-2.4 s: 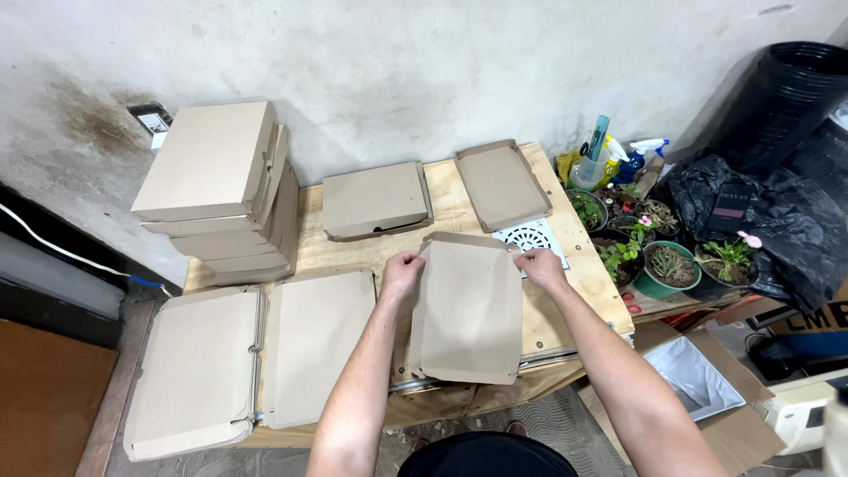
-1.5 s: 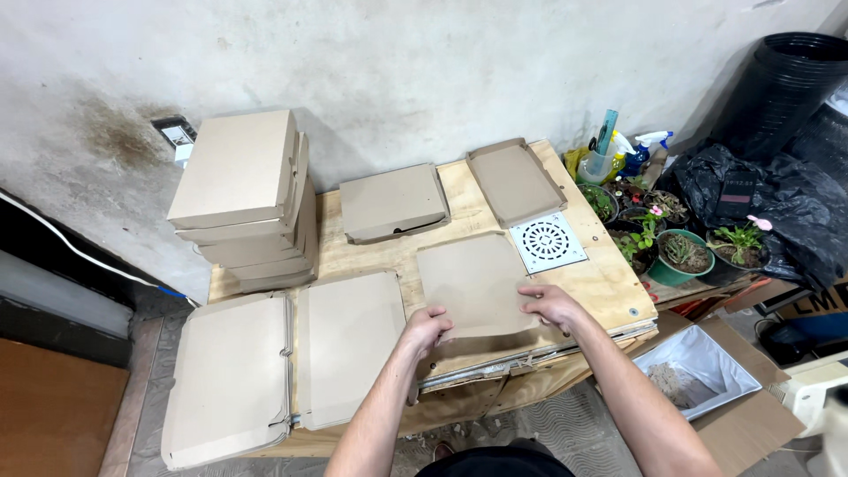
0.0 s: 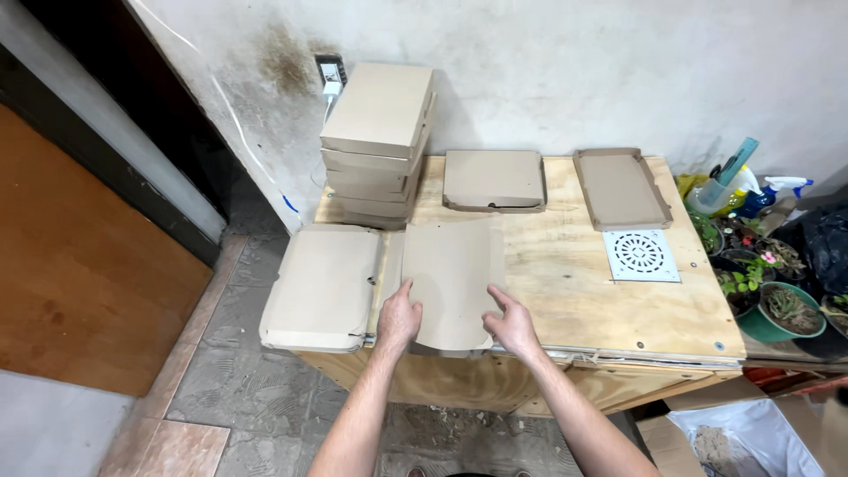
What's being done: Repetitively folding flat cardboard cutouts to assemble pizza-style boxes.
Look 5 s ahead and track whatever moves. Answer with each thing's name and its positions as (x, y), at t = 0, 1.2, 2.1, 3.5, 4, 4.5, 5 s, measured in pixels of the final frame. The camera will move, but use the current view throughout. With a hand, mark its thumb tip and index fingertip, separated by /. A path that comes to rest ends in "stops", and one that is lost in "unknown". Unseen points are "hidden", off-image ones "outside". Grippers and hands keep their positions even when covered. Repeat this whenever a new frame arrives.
flat cardboard box cutout: (450, 285) (429, 288) (423, 284) (424, 290) stops
left hand: (417, 305)/(410, 281) (409, 306)/(391, 281) (399, 357)/(404, 295) (417, 308)/(420, 283) (418, 305)/(420, 280) (422, 304)/(422, 281) (442, 293)/(436, 286)
right hand: (487, 318)/(488, 287) (445, 312)/(471, 291) (436, 360)/(447, 298) (429, 283)/(442, 260) (431, 313)/(440, 288) (489, 366)/(485, 337) (595, 339)/(620, 312)

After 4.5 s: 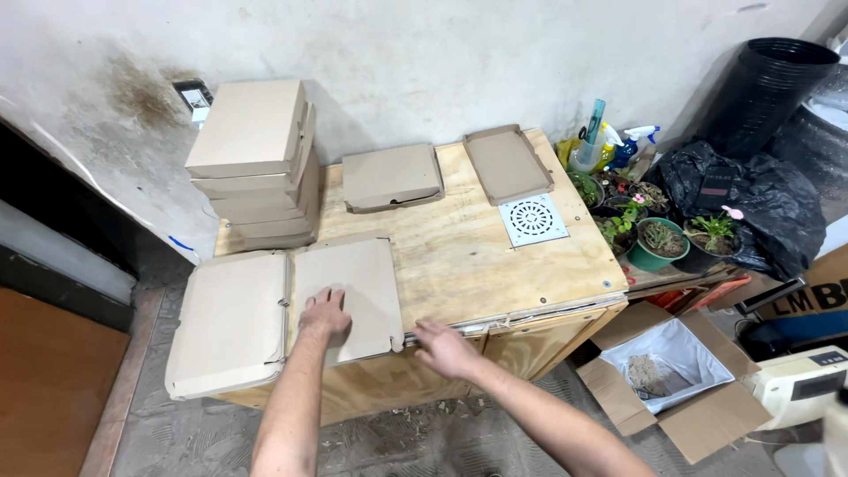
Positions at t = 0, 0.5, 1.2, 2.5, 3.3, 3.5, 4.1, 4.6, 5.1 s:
cardboard box tray: (507, 163) (507, 163) (507, 163) (493, 206) (519, 269) (515, 283) (526, 293) stops
left hand: (345, 315)/(342, 292) (362, 299)/(356, 294) (480, 322)/(478, 277) (494, 295)/(470, 267) (467, 270)/(440, 260) (470, 286)/(459, 263) (460, 272)/(458, 265) (461, 268)/(457, 270) (460, 271)/(457, 274)
right hand: (417, 357)/(408, 331) (508, 305)/(526, 275) (506, 305)/(523, 274) (501, 236)/(511, 248) (541, 267)/(568, 284) (534, 284)/(549, 282) (483, 288)/(481, 265) stops

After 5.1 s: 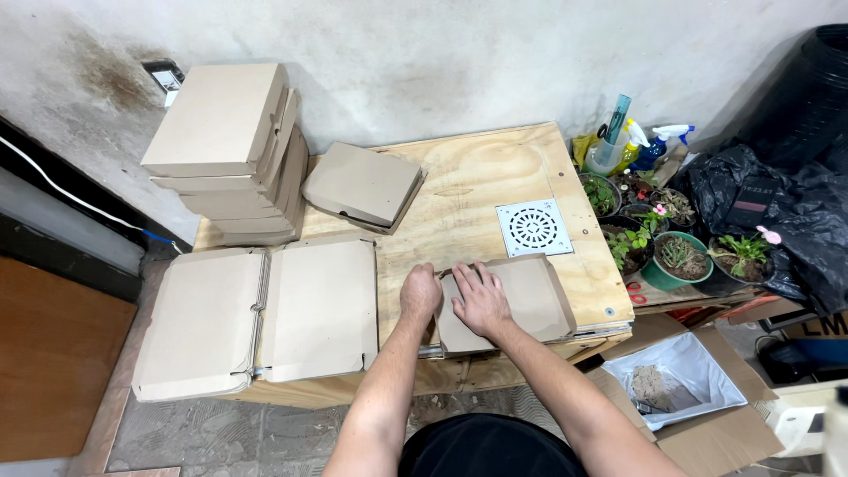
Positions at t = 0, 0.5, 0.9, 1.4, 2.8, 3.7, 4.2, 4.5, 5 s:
cardboard box tray: (505, 305) (513, 303) (504, 319) (488, 330) (514, 326) (511, 314) (507, 310) (516, 310) (500, 323)
left hand: (435, 276)/(432, 279) (432, 289)/(429, 294) (441, 279)/(437, 285) (432, 286)/(435, 272) (441, 285)/(440, 295) (444, 284)/(441, 282) (427, 281)/(426, 278) (441, 294)/(439, 298) (442, 282)/(441, 283)
right hand: (453, 300)/(454, 270) (485, 275)/(493, 253) (462, 303)/(460, 298) (447, 302)/(444, 271) (468, 285)/(467, 285) (449, 301)/(448, 283) (464, 291)/(467, 266) (491, 279)/(493, 259) (465, 299)/(465, 297)

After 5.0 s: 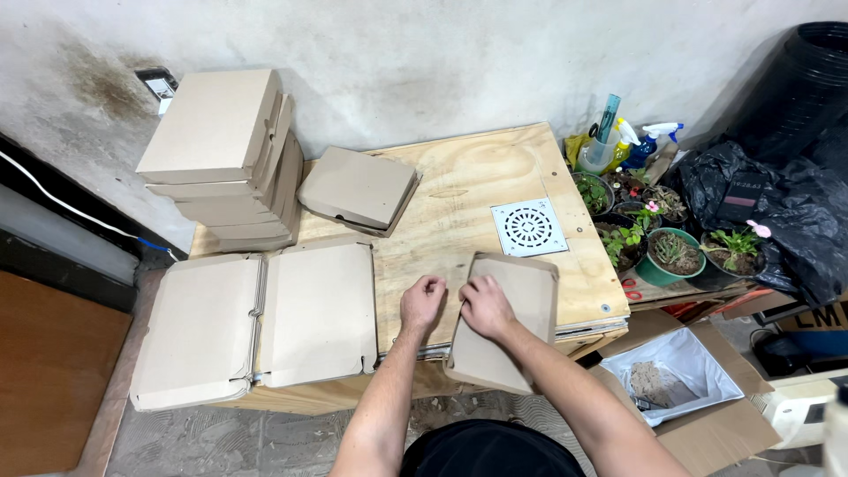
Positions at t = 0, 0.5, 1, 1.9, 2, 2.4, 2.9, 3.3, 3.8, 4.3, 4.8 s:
cardboard box tray: (504, 322) (495, 332) (499, 334) (482, 249) (483, 211) (472, 256) (468, 277) stops
left hand: (444, 282)/(443, 283) (433, 288)/(436, 273) (440, 278)/(435, 278) (418, 218)/(422, 217) (409, 204)/(423, 209) (449, 291)/(441, 269) (451, 316)/(443, 304) (453, 320)/(446, 267) (444, 291)/(446, 255) (435, 295)/(449, 237) (446, 299)/(445, 258)
right hand: (467, 298)/(466, 297) (454, 299)/(450, 272) (455, 297)/(454, 273) (545, 207)/(538, 202) (555, 197)/(539, 196) (512, 270)/(517, 255) (502, 308)/(508, 291) (500, 312)/(495, 261) (495, 290)/(490, 236) (494, 288)/(485, 231) (495, 291)/(491, 242)

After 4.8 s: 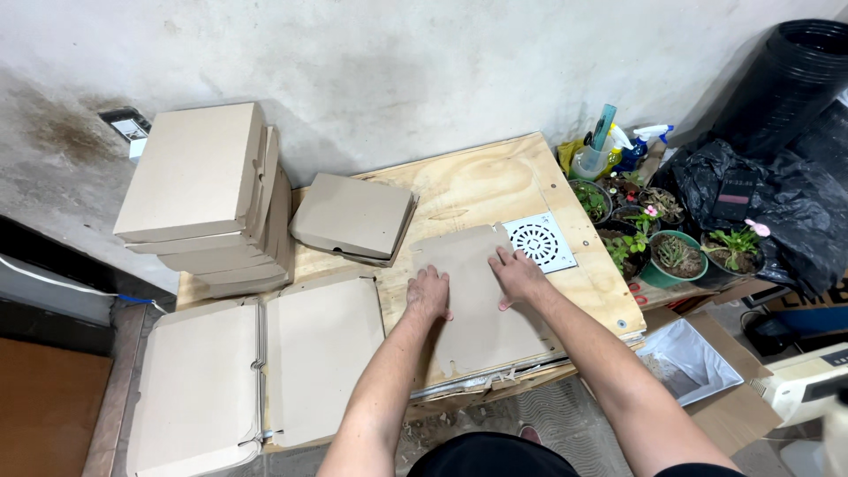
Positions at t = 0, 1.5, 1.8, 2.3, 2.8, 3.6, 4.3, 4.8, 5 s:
cardboard box tray: (476, 299) (463, 313) (409, 326) (240, 371) (206, 385) (199, 389) (188, 394) stops
left hand: (450, 324)/(444, 280) (428, 329)/(402, 308) (373, 350)/(345, 327) (189, 393)/(167, 378) (164, 394)/(145, 387) (165, 389)/(152, 392) (244, 369)/(231, 397) (321, 281)/(318, 295) (321, 261)/(323, 259)
right hand: (500, 313)/(490, 261) (505, 305)/(514, 291) (455, 310)/(467, 293) (290, 350)/(306, 333) (237, 373)/(257, 364) (202, 388)/(256, 376) (335, 329)/(341, 347) (365, 282)/(376, 295) (373, 261)/(378, 251)

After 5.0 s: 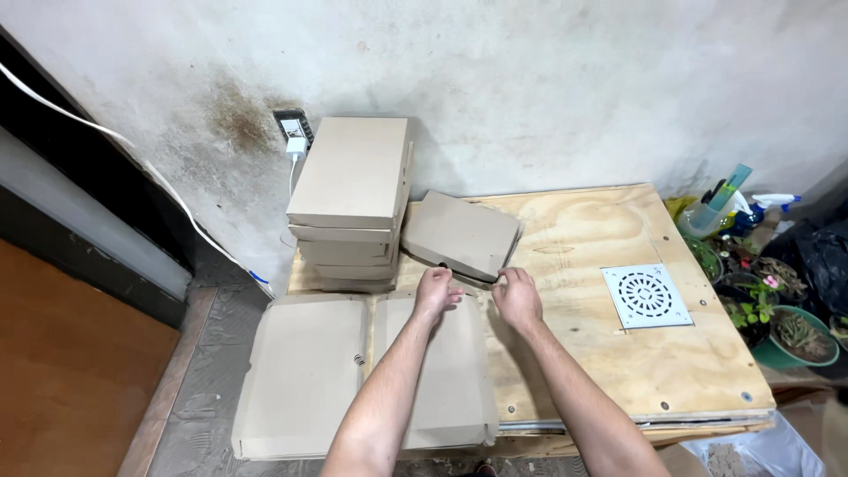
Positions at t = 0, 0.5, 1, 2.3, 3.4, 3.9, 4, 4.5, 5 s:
cardboard box lid: (460, 235) (461, 236) (455, 240) (549, 328) (619, 408) (637, 404) stops
left hand: (451, 275)/(448, 275) (448, 252)/(437, 260) (453, 253)/(435, 259) (459, 292)/(499, 296) (566, 337)/(555, 322) (565, 347)/(561, 347) (569, 347)/(563, 347) (556, 349)/(561, 335) (565, 351)/(563, 342)
right hand: (497, 285)/(500, 277) (494, 297)/(493, 271) (496, 292)/(508, 263) (653, 348)/(634, 338) (625, 341)/(613, 331) (586, 355)/(578, 355) (586, 353)/(578, 351) (588, 353)/(585, 346) (657, 352)/(653, 345)

